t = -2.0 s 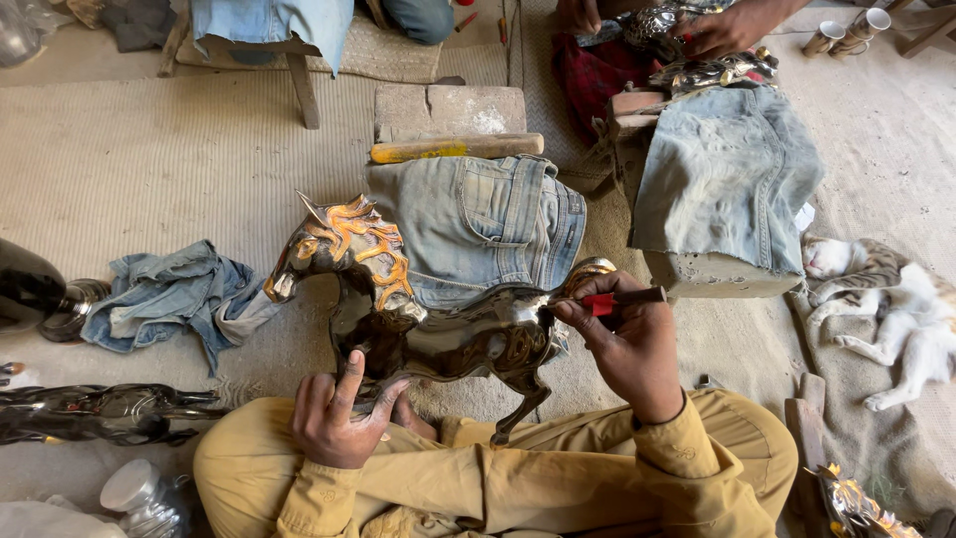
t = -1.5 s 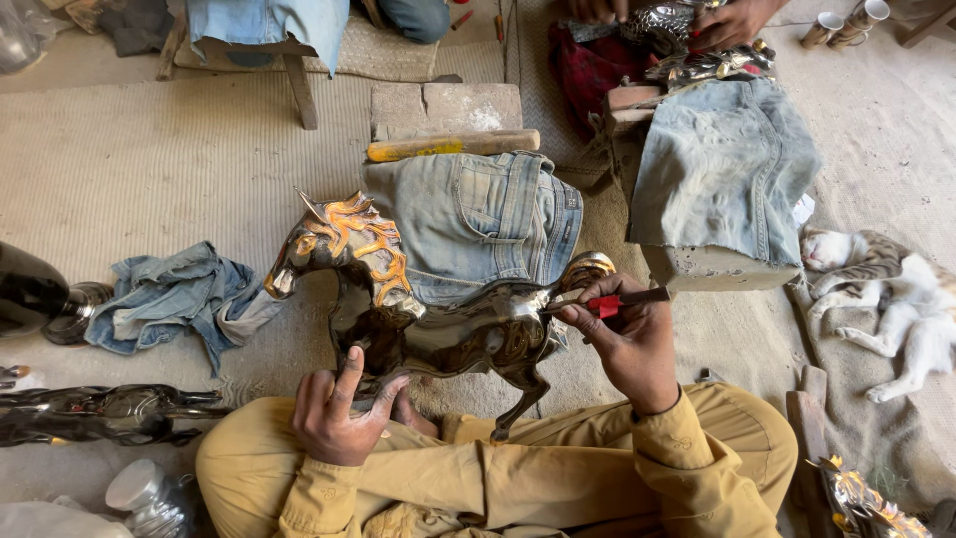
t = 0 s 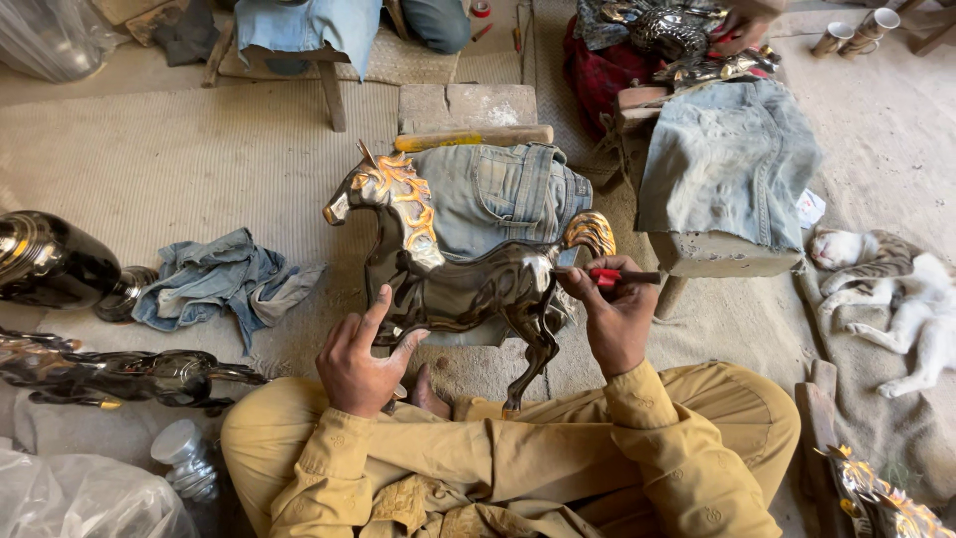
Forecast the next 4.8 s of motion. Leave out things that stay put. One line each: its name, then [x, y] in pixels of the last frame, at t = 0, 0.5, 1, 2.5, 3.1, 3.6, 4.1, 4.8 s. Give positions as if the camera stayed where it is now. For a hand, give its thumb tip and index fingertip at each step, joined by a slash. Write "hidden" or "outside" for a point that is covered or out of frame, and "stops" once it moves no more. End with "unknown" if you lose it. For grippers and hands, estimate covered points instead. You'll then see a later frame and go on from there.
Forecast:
engraving tool with red grip: [608, 278] [605, 287] [602, 307] [604, 326] [598, 375] [580, 393] [573, 404] [572, 390]
left hand: [422, 334]/[387, 288] [424, 333]/[388, 283] [426, 329]/[389, 277] [432, 322]/[395, 272] [433, 321]/[396, 271] [433, 321]/[396, 271] [432, 322]/[395, 272] [417, 309]/[379, 267]
right hand: [576, 271]/[587, 271] [572, 280]/[588, 281] [572, 295]/[582, 296] [572, 329]/[583, 323] [569, 359]/[582, 358] [550, 379]/[562, 379] [544, 392]/[556, 391] [541, 381]/[554, 382]

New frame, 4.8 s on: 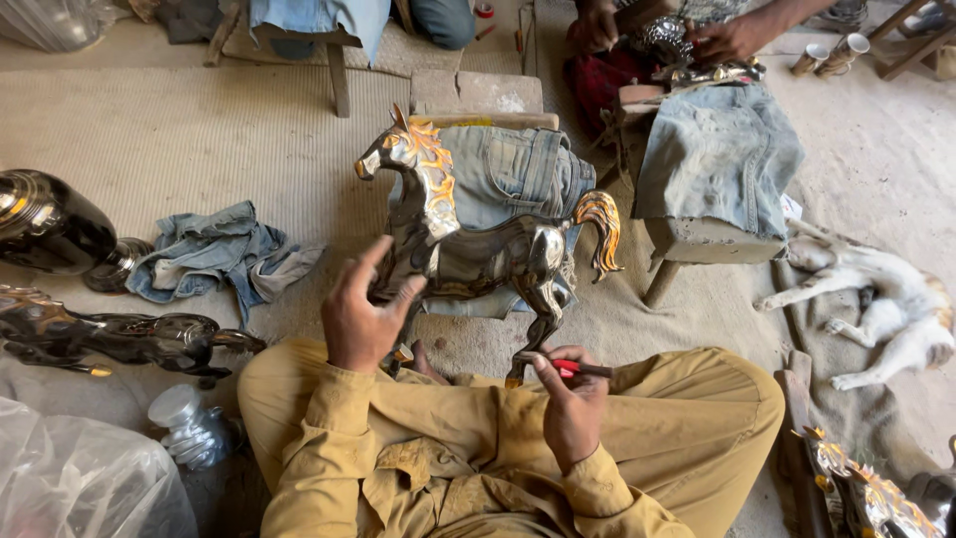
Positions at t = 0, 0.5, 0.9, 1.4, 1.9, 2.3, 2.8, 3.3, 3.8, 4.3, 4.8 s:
metal horse statue with gold mane: [478, 260] [495, 239] [510, 251] [517, 272] [516, 277] [512, 279] [511, 281] [521, 285] stops
engraving tool with red grip: [569, 366] [604, 308] [572, 143] [531, 152] [567, 228] [567, 216] [545, 218] [549, 224] [544, 263] [540, 276] [540, 254]
left hand: [424, 281]/[389, 238] [430, 208]/[416, 196] [515, 339]/[491, 330] [448, 170]/[422, 156] [438, 203]/[417, 196] [438, 205]/[417, 199] [437, 205]/[414, 192] stops
right hand: [539, 358]/[552, 359] [570, 308]/[579, 313] [552, 170]/[560, 156] [517, 179]/[517, 164] [540, 212]/[552, 216] [546, 191]/[555, 203] [518, 199]/[530, 209] [516, 222]/[527, 224] [516, 255]/[527, 259] [524, 282]/[520, 271] [528, 266]/[528, 261]

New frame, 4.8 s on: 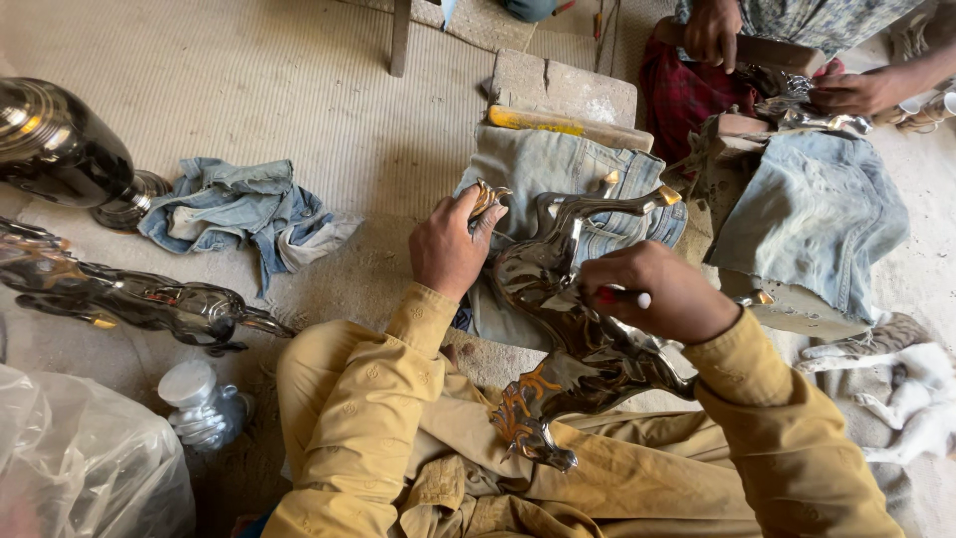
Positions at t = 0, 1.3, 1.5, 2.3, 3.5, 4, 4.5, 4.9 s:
engraving tool with red grip: [609, 293] [626, 243] [627, 245] [617, 281] [604, 318] [646, 320] [621, 342] [612, 344]
right hand: [592, 302]/[595, 299] [591, 230]/[603, 235] [585, 238]/[599, 240] [582, 267]/[595, 269] [586, 322]/[580, 306] [611, 298]/[622, 300] [598, 308]/[608, 325] [591, 315]/[599, 332]

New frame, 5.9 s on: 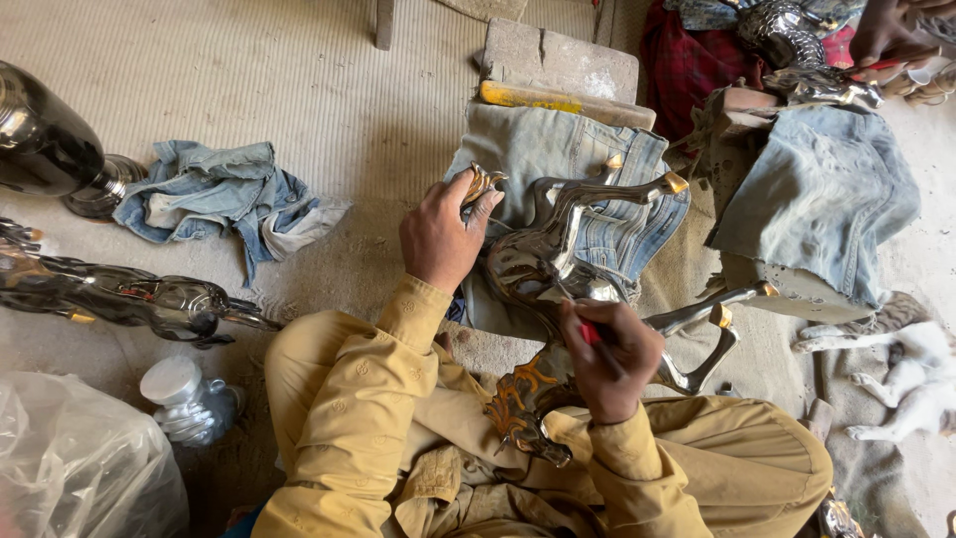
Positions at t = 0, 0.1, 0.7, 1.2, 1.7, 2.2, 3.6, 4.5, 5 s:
engraving tool with red grip: [592, 336] [666, 366] [696, 385] [668, 343] [644, 289] [648, 280] [638, 356] [639, 361] [641, 392]
left hand: [499, 194]/[473, 172] [498, 194]/[472, 170] [566, 152]/[542, 117] [602, 167]/[591, 127] [607, 170]/[597, 131] stops
right hand: [567, 308]/[576, 320] [642, 313]/[648, 324] [671, 360]/[677, 369] [628, 327]/[635, 320] [606, 282]/[614, 279] [608, 285]/[619, 284] [607, 342]/[615, 338] [600, 365]/[607, 363] [607, 388]/[614, 391]

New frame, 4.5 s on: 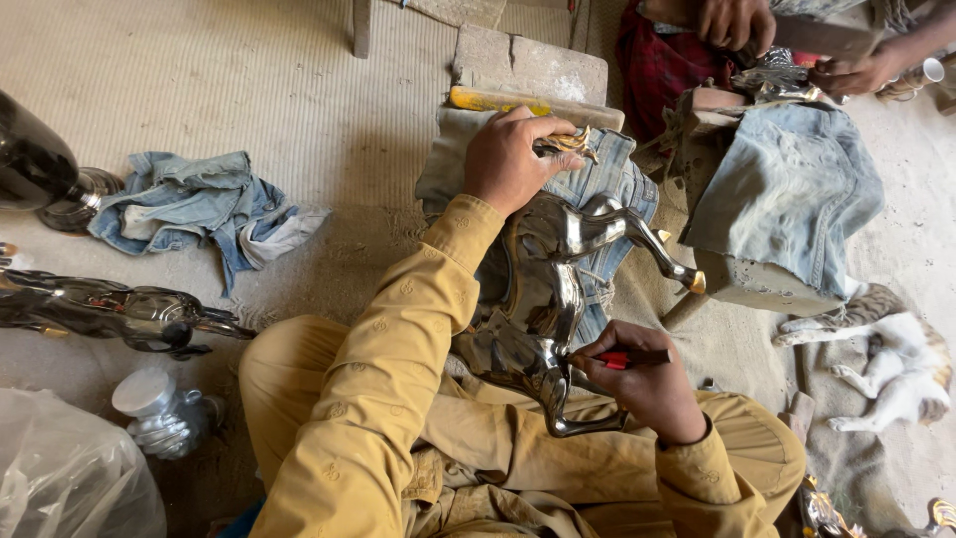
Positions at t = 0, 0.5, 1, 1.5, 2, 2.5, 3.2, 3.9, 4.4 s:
engraving tool with red grip: [617, 359] [619, 389] [608, 436] [608, 446] [618, 302] [623, 286] [618, 335] [603, 367] [607, 361]
right hand: [579, 364]/[586, 362] [586, 386]/[592, 389] [578, 420]/[580, 414] [582, 442]/[580, 430] [583, 290]/[588, 285] [582, 285]/[592, 285] [584, 323]/[590, 321] [577, 356]/[581, 347] [576, 358]/[580, 357]

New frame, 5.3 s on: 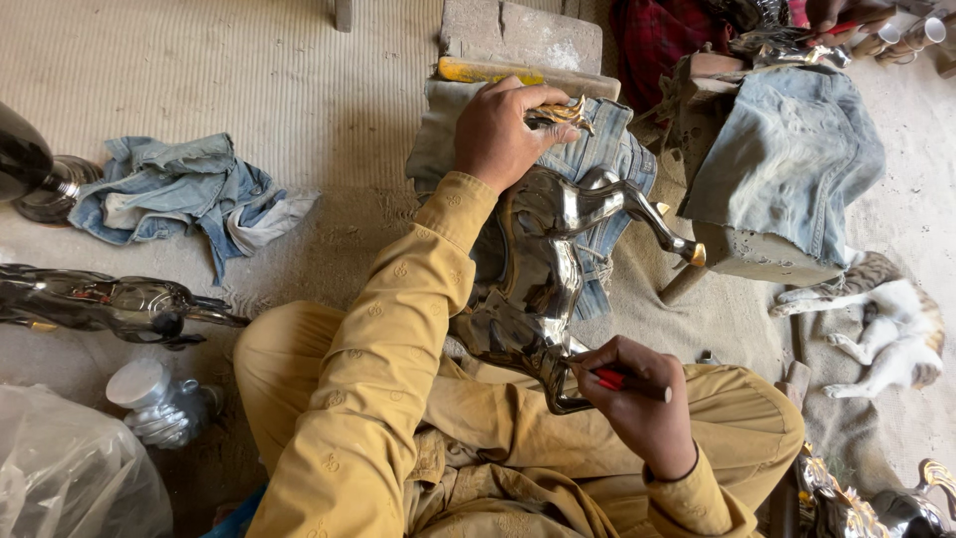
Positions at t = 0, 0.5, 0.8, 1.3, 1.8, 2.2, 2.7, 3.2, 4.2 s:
metal horse statue with gold mane: [535, 265] [535, 265] [535, 264] [534, 270] [537, 263] [551, 226] [564, 218] stops
engraving tool with red grip: [612, 380] [603, 414] [600, 428] [627, 367] [632, 360] [589, 335] [585, 346] [543, 371] [556, 332]
left hand: [577, 140]/[560, 100] [577, 140]/[560, 101] [577, 139]/[560, 100] [537, 152]/[518, 78] [412, 293]/[402, 303] [399, 168]/[350, 134] [501, 217]/[474, 190] stops
right hand: [581, 374]/[585, 371] [573, 402]/[576, 394] [574, 413]/[574, 400] [595, 343]/[604, 352] [598, 338]/[608, 346] [563, 315]/[574, 322] [558, 315]/[561, 323] [514, 343]/[530, 348] [541, 359]/[545, 345]

